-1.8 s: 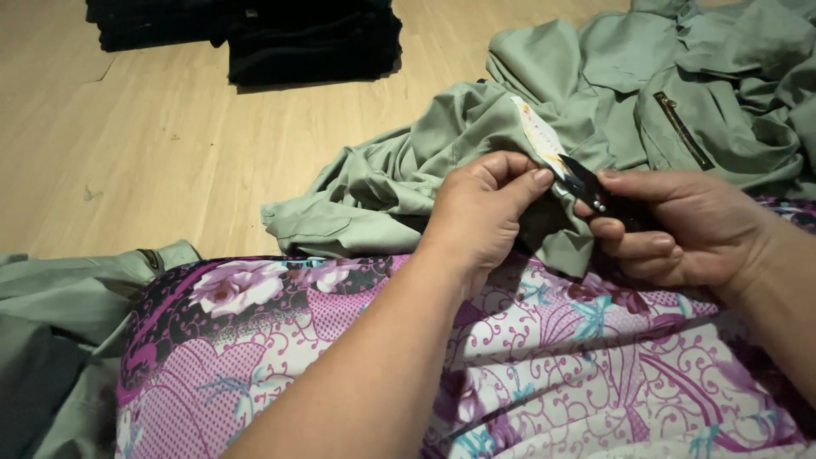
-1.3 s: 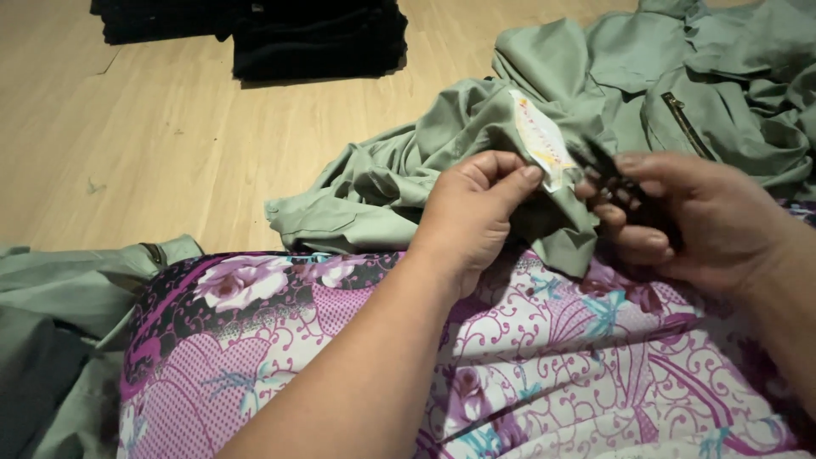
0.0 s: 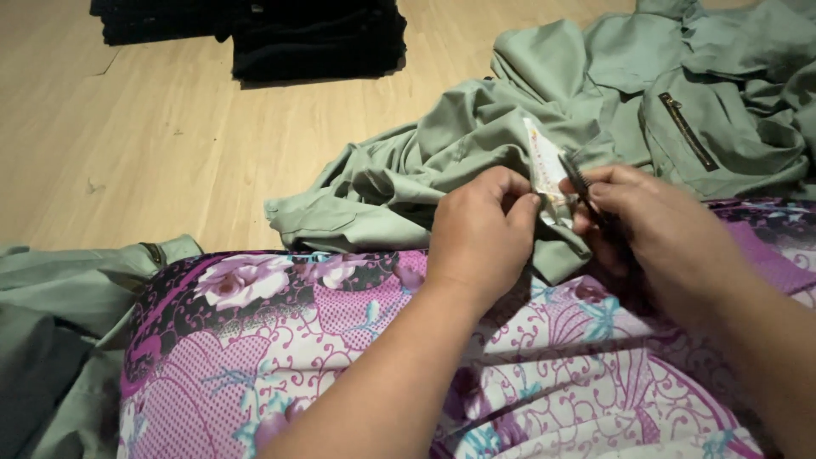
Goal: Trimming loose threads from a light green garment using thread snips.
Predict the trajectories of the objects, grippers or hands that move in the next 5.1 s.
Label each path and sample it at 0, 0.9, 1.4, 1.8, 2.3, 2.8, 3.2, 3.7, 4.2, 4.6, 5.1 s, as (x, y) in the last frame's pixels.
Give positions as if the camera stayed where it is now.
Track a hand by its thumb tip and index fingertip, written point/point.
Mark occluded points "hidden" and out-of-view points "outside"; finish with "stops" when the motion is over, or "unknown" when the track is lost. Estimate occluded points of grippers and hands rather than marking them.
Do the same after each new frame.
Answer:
black thread snips: (597, 214) (605, 226) (599, 218) (579, 215) (584, 215) (582, 212) (577, 213) (581, 216) stops
left hand: (531, 198)/(531, 201) (535, 192)/(544, 207) (532, 193)/(539, 206) (529, 192)/(532, 213) (516, 192)/(524, 201) (518, 190)/(527, 204) (521, 196)/(528, 213) (519, 202)/(528, 213) (535, 200)/(535, 225) stops
right hand: (594, 195)/(565, 199) (602, 203)/(574, 245) (592, 191)/(564, 235) (573, 193)/(552, 227) (583, 192)/(562, 234) (580, 187)/(557, 230) (576, 192)/(554, 227) (580, 195)/(559, 229) (581, 194)/(559, 231) (581, 189)/(557, 231) (583, 188)/(561, 226)

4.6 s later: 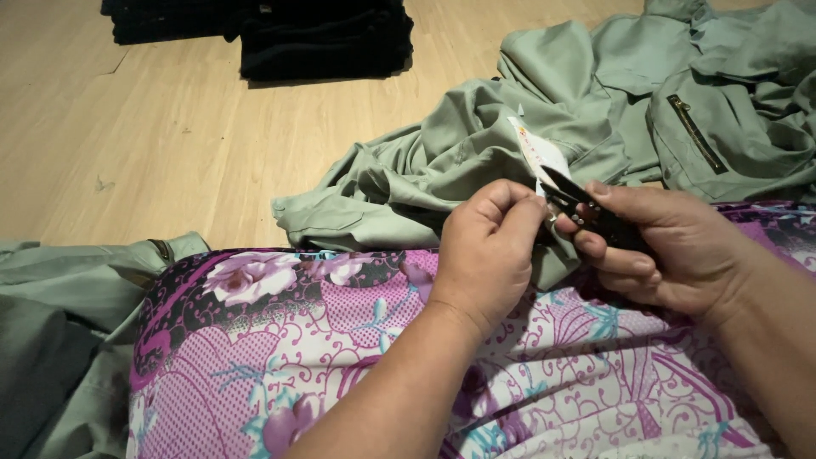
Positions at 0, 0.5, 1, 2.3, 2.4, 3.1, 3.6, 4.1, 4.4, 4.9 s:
light green shirt: (449, 163) (451, 163) (451, 160) (442, 167) (442, 168) (426, 164) stops
black thread snips: (592, 210) (592, 212) (594, 175) (648, 167) (636, 172) (633, 172) (601, 188) stops
left hand: (536, 201)/(542, 224) (541, 197)/(546, 225) (545, 173)/(551, 176) (571, 173)/(588, 133) (572, 177)/(588, 137) (575, 173)/(579, 172) (573, 174)/(581, 175) stops
right hand: (588, 189)/(563, 230) (589, 188)/(567, 225) (552, 200)/(560, 183) (593, 169)/(597, 154) (597, 171)/(597, 155) (616, 186)/(587, 185) (611, 194)/(600, 223) (606, 195)/(597, 215) stops

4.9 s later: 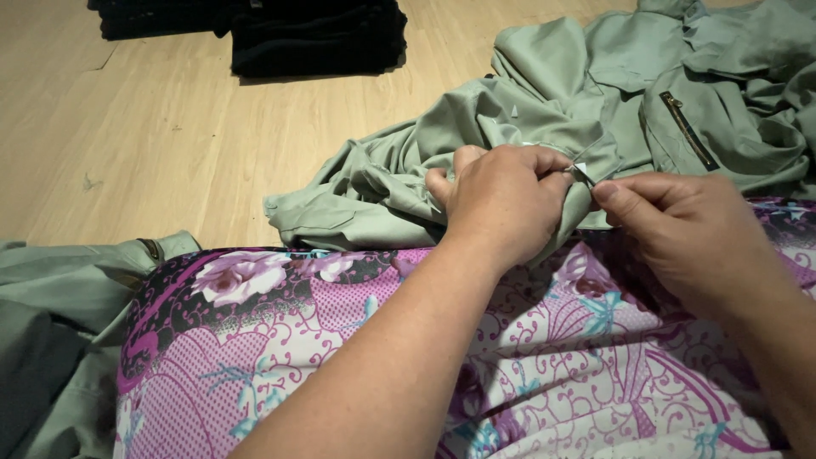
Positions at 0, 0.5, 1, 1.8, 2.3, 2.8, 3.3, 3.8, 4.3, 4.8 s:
light green shirt: (421, 161) (423, 158) (406, 169) (414, 155) (411, 164) (413, 157) (418, 163) (458, 172) (456, 170) (458, 163)
black thread snips: (590, 182) (592, 184) (607, 203) (562, 248) (562, 254) (569, 156) (580, 166) (676, 156) (651, 186) (668, 121)
left hand: (568, 173)/(576, 176) (567, 176)/(576, 177) (498, 143)/(492, 121) (489, 148)/(492, 147) (515, 187)/(470, 104) (523, 183)/(534, 139) (522, 190)/(524, 180) (465, 215)/(397, 140) (415, 151)/(349, 168) (412, 179)/(370, 145)
right hand: (600, 195)/(590, 208) (602, 194)/(598, 222) (584, 227)/(578, 208) (536, 269)/(539, 252) (521, 263)/(514, 246) (529, 174)/(530, 157) (534, 184)/(538, 179) (635, 166)/(647, 167) (606, 186)/(617, 190) (643, 139)/(615, 120)

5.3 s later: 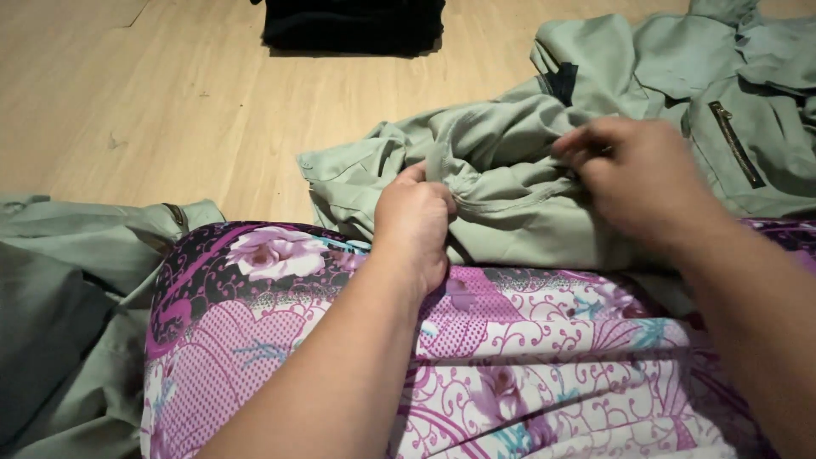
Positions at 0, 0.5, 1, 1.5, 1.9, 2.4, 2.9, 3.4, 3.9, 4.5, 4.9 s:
light green shirt: (491, 181) (518, 189) (512, 189) (493, 173) (476, 167) (456, 155) (477, 152) (502, 168) (460, 161) (463, 145) (455, 149)
black thread snips: (729, 155) (712, 174) (696, 192) (621, 187) (579, 205) (600, 192) (693, 164) (742, 181) (663, 213) (654, 226) (734, 207)
left hand: (454, 211)/(454, 160) (455, 181)/(442, 148) (496, 264)/(506, 248) (451, 174)/(401, 138) (405, 196)/(401, 186) (292, 143)/(295, 141) (307, 94)/(318, 86) (464, 270)/(449, 220) (422, 243)/(408, 148) (496, 162)/(512, 179) (589, 156)/(572, 218)
right hand: (580, 159)/(554, 156) (593, 253)/(565, 255) (662, 218)/(633, 217) (564, 187)/(557, 193) (529, 210)/(522, 192) (584, 213)/(581, 197) (668, 182)/(650, 155) (668, 185)/(684, 171) (598, 217)/(605, 206) (609, 239)/(600, 233) (657, 198)/(658, 179)

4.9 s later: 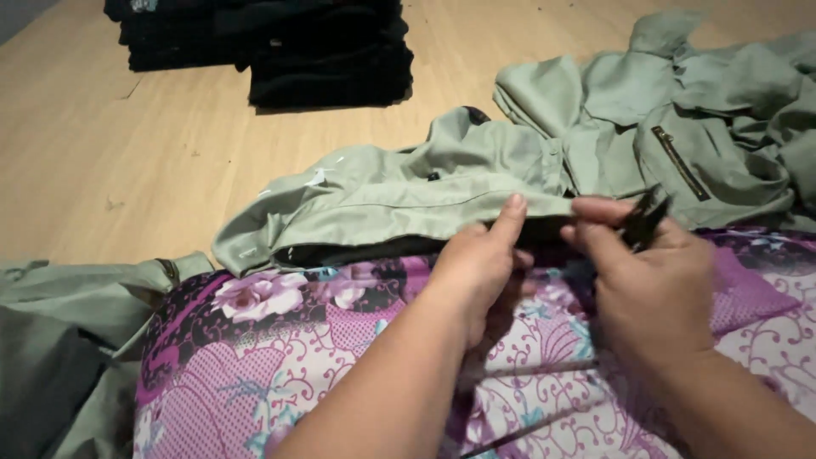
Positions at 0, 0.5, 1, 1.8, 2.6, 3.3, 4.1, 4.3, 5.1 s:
light green shirt: (408, 191) (406, 182) (421, 188) (421, 199) (399, 200) (404, 184) (372, 152) (376, 152) (373, 158)
black thread snips: (641, 223) (533, 257) (591, 202) (600, 212) (538, 203) (534, 224) (524, 150) (528, 159) (451, 254)
left hand: (518, 190)/(518, 243) (473, 186)/(470, 208) (535, 202)/(531, 199) (493, 226)/(479, 235) (326, 236)/(299, 235) (390, 213)/(277, 186) (218, 213)/(210, 192) (226, 210)/(216, 189) (348, 196)/(325, 169)
right hand: (581, 220)/(579, 204) (517, 264)/(502, 251) (553, 212)/(559, 211) (565, 234)/(565, 193) (503, 211)/(515, 188) (500, 263)/(500, 224) (513, 162)/(517, 160) (517, 168)/(522, 170) (437, 180)/(447, 189)

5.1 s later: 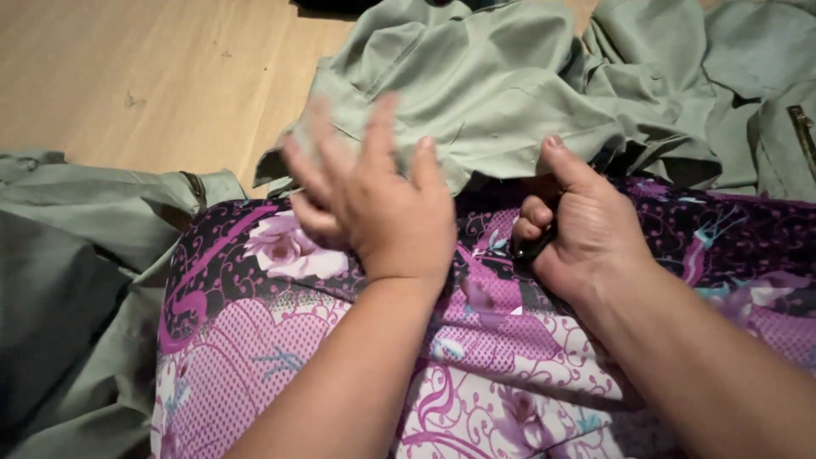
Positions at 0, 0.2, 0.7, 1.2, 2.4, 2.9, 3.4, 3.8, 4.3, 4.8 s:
light green shirt: (459, 96) (479, 99) (479, 110) (457, 92) (482, 126) (484, 127) (477, 133) (489, 135) (490, 148) (470, 117)
black thread snips: (538, 237) (562, 223) (648, 238) (616, 87) (615, 188) (669, 192) (595, 207) (595, 240) (612, 209) (631, 168)
left hand: (426, 144)/(401, 102) (487, 147)/(460, 127) (379, 121)/(381, 130) (497, 133)/(497, 138) (420, 139)/(430, 142) (376, 136)/(385, 144) (403, 144)/(413, 145) (325, 133)/(346, 139) (414, 144)/(422, 136) (558, 170)/(561, 152)
right hand: (542, 139)/(552, 153) (562, 142)/(567, 166) (620, 215)/(626, 186) (557, 102)/(565, 111) (558, 195)/(560, 180) (620, 187)/(632, 172) (587, 231)/(568, 216) (555, 283)/(546, 265) (569, 206)/(560, 222) (569, 165)/(600, 160)

